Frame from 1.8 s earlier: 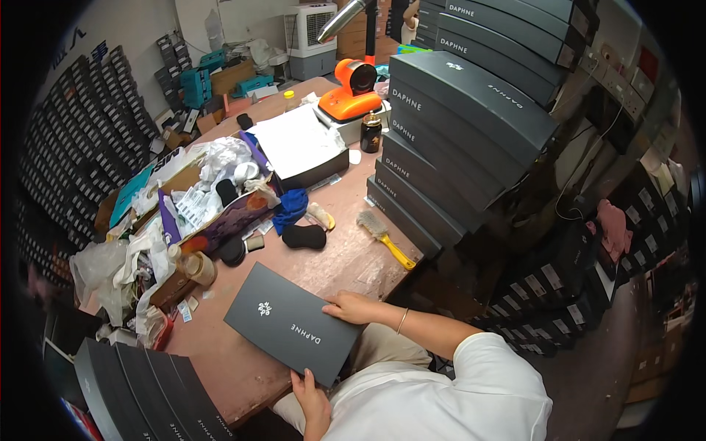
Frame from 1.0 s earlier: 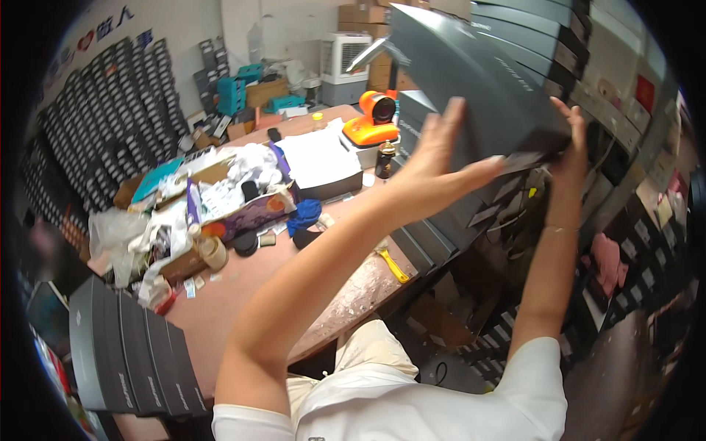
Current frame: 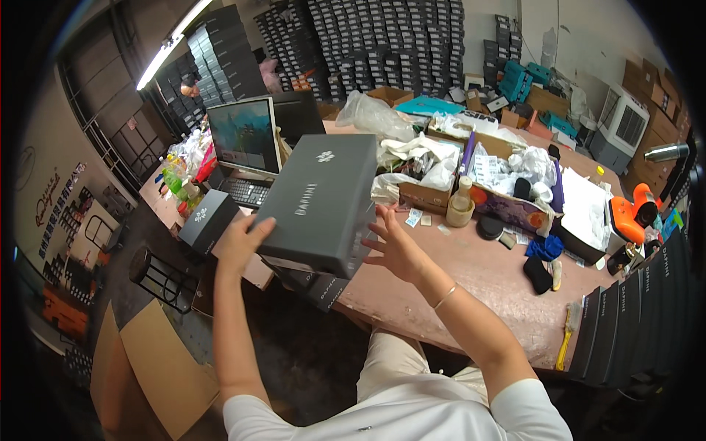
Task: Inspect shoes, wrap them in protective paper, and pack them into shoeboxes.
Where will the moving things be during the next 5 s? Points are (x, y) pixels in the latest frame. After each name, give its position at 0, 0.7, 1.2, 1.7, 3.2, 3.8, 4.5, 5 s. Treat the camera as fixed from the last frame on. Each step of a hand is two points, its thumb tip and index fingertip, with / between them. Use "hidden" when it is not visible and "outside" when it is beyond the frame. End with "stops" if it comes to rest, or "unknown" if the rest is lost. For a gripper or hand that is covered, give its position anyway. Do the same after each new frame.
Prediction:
dark grey shoebox base: (325, 226) (494, 315) stops
dark grey DAPHNE shoebox lid: (316, 196) (498, 300) (413, 274) stops
black pointed high-heeled shoe: hidden hidden (476, 317) (479, 324) (491, 316) (450, 313) (429, 316) (426, 314)
translucent white shoe bag: hidden hidden (476, 312) (478, 321) (453, 295) (402, 269) stops
crumpled white paper wad: hidden hidden hidden hidden hidden (446, 301) (480, 305) (470, 313)
white card toe insert: hidden hidden hidden hidden hidden hidden (427, 304) (451, 307)
left hand: (273, 223)/(271, 221) (451, 318)/(444, 309) (420, 301)/(420, 283) (436, 298)/(431, 283) (429, 250)/(433, 246) (419, 293)/(456, 304) (407, 292)/(436, 310) (410, 293)/(433, 305)
right hand: (380, 218)/(377, 215) (533, 320)/(524, 323) (494, 327)/(500, 310) (483, 352)/(483, 348) (502, 349)/(510, 333) (459, 373)/(463, 336) (479, 320)/(487, 312) (467, 328)/(469, 325)

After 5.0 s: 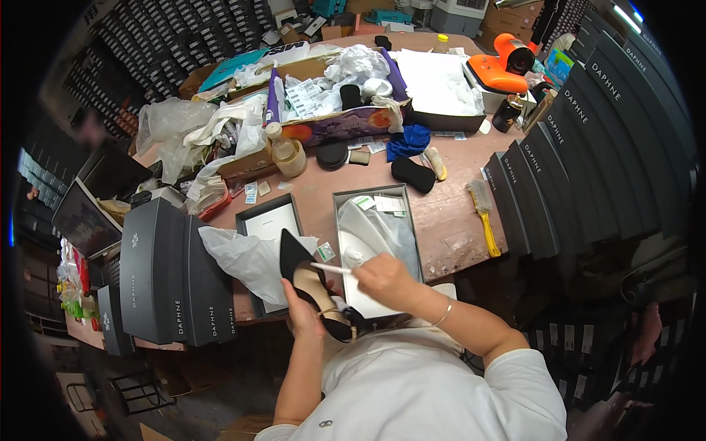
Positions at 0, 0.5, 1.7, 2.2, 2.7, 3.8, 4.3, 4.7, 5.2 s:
black pointed high-heeled shoe: (312, 287) (318, 282) (328, 328) (324, 295) (329, 303) (329, 300) (362, 291) (358, 281) (323, 298)
crumpled white paper wad: (355, 260) (355, 260) (355, 260) (355, 260) (355, 260) (324, 292) (354, 274) (353, 269) (321, 288)
white card toe insert: (331, 268) (364, 241) (355, 237) (358, 257) (324, 301) hidden hidden hidden hidden
yellow-handled brush: (484, 216) (484, 216) (484, 216) (484, 216) (484, 216) (484, 216) (484, 216) (483, 205) (349, 214)
left hand: (282, 279)/(315, 272) (293, 283)/(324, 268) (291, 298)/(323, 285) (292, 284)/(324, 276) (321, 297)/(330, 289) (321, 299)/(344, 293) (347, 285)/(372, 284) (356, 273)/(368, 275) (322, 289)/(330, 289)
right hand: (361, 281)/(360, 278) (288, 285)/(310, 280) (353, 268)/(349, 257) (377, 245)/(370, 238) (345, 307)/(334, 290) (335, 302)/(332, 284) (365, 271)/(370, 249) (489, 220)/(496, 202) (366, 267)/(341, 256)

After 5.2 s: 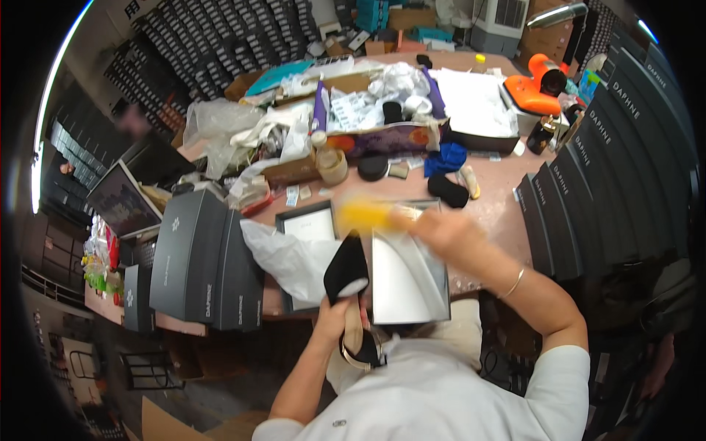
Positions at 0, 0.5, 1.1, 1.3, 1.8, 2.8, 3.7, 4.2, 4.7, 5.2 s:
black pointed high-heeled shoe: (353, 298) (347, 307) (328, 290) (328, 270) (320, 259) stops
black pointed high-heeled shoe: hidden hidden hidden hidden (425, 269) (379, 260) (452, 266) (439, 229) (371, 292) (377, 293)
translucent white shoe bag: (431, 251) (431, 251) (431, 251) (431, 251) (432, 269) (370, 253) (392, 290) (411, 249) stops
crumpled white paper wad: (353, 288) (349, 293) (325, 267) (324, 257) (317, 251) stops
crumpled white paper wad: hidden hidden hidden hidden hidden hidden hidden (430, 212) (391, 264) (417, 252)
yellow-handled brush: (386, 217) (400, 221) (493, 236) stops
white divider paper sheet: (408, 265) (408, 265) (408, 265) (408, 265) (403, 257) (420, 289) (420, 289) hidden hidden hidden
left hand: (353, 289)/(361, 290) (355, 297)/(369, 300) (334, 270)/(350, 267) (327, 268)/(350, 265) (388, 284)/(391, 266) (364, 281)/(388, 272) (315, 294)/(324, 301) (394, 249)/(407, 241) (339, 279)/(375, 279) (347, 280)/(375, 275)
right hand: (397, 270)/(375, 257) (423, 238)/(407, 218) (455, 241)/(466, 206) (338, 328)/(323, 295) (421, 252)/(415, 238) (412, 248)/(412, 227) (478, 241)/(474, 232) (450, 279)/(467, 252) (399, 273)/(403, 260) (376, 285)/(376, 279)

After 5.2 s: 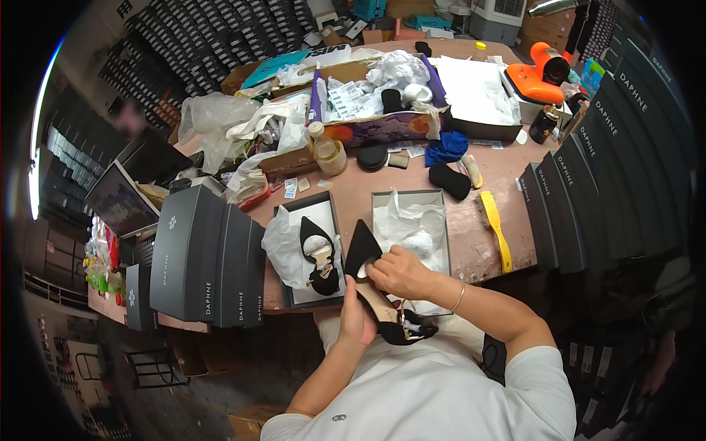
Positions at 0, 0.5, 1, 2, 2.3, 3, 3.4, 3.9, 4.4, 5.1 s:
black pointed high-heeled shoe: (377, 287) (373, 276) (369, 302) (346, 296) (361, 317) (387, 294) (372, 297) (377, 295) (389, 292) (402, 260)
crumpled white paper wad: (417, 245) (417, 245) (417, 245) (417, 245) (417, 245) (417, 245) (416, 242) (375, 293) (389, 274) (399, 248)
white card toe insert: (366, 270) hidden hidden hidden hidden (385, 300) (371, 294) (372, 278) hidden hidden
left hand: (346, 274)/(376, 269) (333, 273)/(363, 267) (336, 252)/(346, 247) (321, 262)/(332, 251) (336, 284)/(361, 274) (347, 279)/(381, 275) (374, 303)/(371, 288) (366, 292)/(369, 281) (385, 303)/(378, 279) (304, 279)/(312, 260)
right hand: (377, 279)/(376, 273) (360, 296)/(362, 264) (328, 290)/(339, 290) (348, 326)/(336, 301) (390, 334)/(383, 326) (393, 296)/(389, 286) (410, 252)/(415, 231) (391, 305)/(376, 287) (383, 282)/(387, 236) (418, 254)/(403, 236)

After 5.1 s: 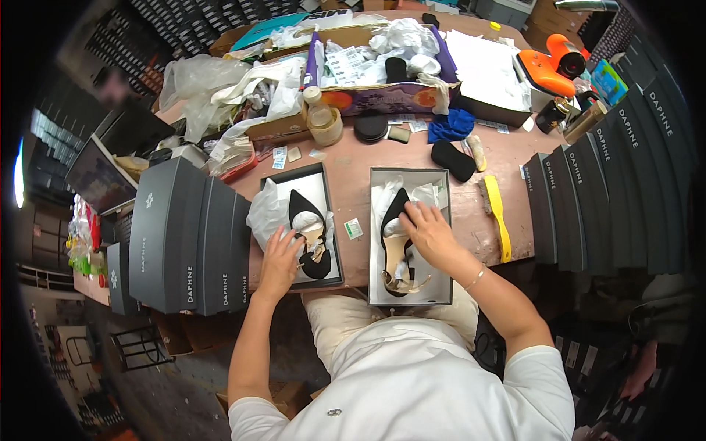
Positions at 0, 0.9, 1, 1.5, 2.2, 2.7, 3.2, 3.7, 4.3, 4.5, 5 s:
black pointed high-heeled shoe: (309, 234) (344, 280) (347, 282) (345, 285) (346, 290) (296, 256) (308, 244) stops
black pointed high-heeled shoe: (398, 243) (393, 262) (394, 266) (399, 267) (396, 280) (425, 239) (382, 262) (369, 271) (490, 248) (484, 262) (403, 265)
translucent white shoe bag: (408, 226) (408, 226) (408, 226) (408, 226) (408, 226) (408, 226) (408, 226) (408, 226) (418, 205) (454, 179) (372, 212)
crumpled white paper wad: (395, 228) hidden hidden hidden hidden hidden (355, 253) hidden hidden hidden hidden
left hand: (293, 260)/(302, 240) (348, 273)/(361, 260) (351, 281)/(364, 266) (351, 294)/(358, 279) (338, 251)/(364, 252) (297, 221)/(317, 229) (327, 250)/(353, 245) (363, 261)/(348, 223) (414, 155)/(403, 155) (425, 220)/(422, 219) (365, 245)/(365, 238)
right hand: (416, 237)/(401, 217) (403, 266)/(394, 275) (404, 273)/(397, 281) (410, 288)/(410, 295) (405, 250)/(390, 261) (436, 218)/(426, 214) (388, 284)/(379, 274) (400, 348)/(385, 281) (511, 326)/(490, 251) (532, 312)/(473, 248) (440, 297)/(401, 265)

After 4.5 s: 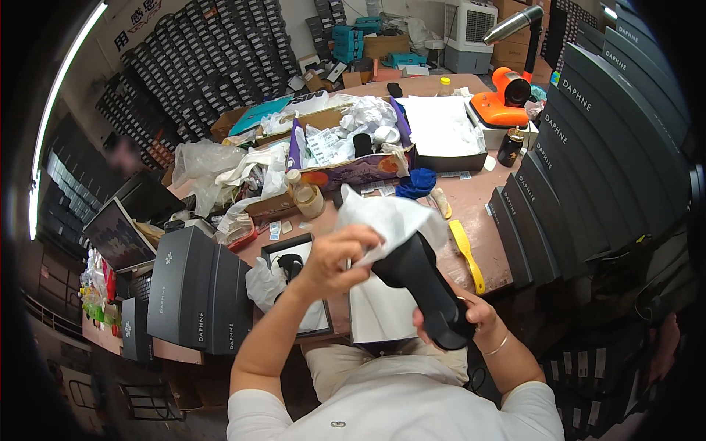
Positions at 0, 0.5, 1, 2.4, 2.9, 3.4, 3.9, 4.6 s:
black pointed high-heeled shoe: (290, 270) (290, 270) (290, 270) (290, 270) (290, 270) (290, 270) (283, 278) (276, 285)
black pointed high-heeled shoe: (422, 284) (369, 304) (360, 275) (323, 289) (417, 299) (479, 286) (376, 304) (366, 304)
translucent white shoe bag: (388, 226) (335, 265) (332, 253) (320, 284) (418, 297) (483, 283) (376, 303) (366, 304)
white divider paper sheet: (384, 306) (384, 306) (384, 306) (384, 306) (384, 306) (371, 286) (341, 244) (346, 288)
left hand: (366, 260)/(363, 259) (334, 290)/(335, 284) (356, 309)/(355, 304) (320, 307)/(333, 296) (403, 351)/(408, 308) (394, 296)/(406, 285) (338, 259)/(331, 251) (297, 300)/(286, 291)
right hand: (475, 318)/(416, 277) (400, 324)/(372, 306) (372, 283)/(358, 276) (324, 313)/(316, 281) (424, 305)/(410, 299) (511, 292)/(492, 276) (372, 325)/(380, 308) (370, 306)/(374, 281)

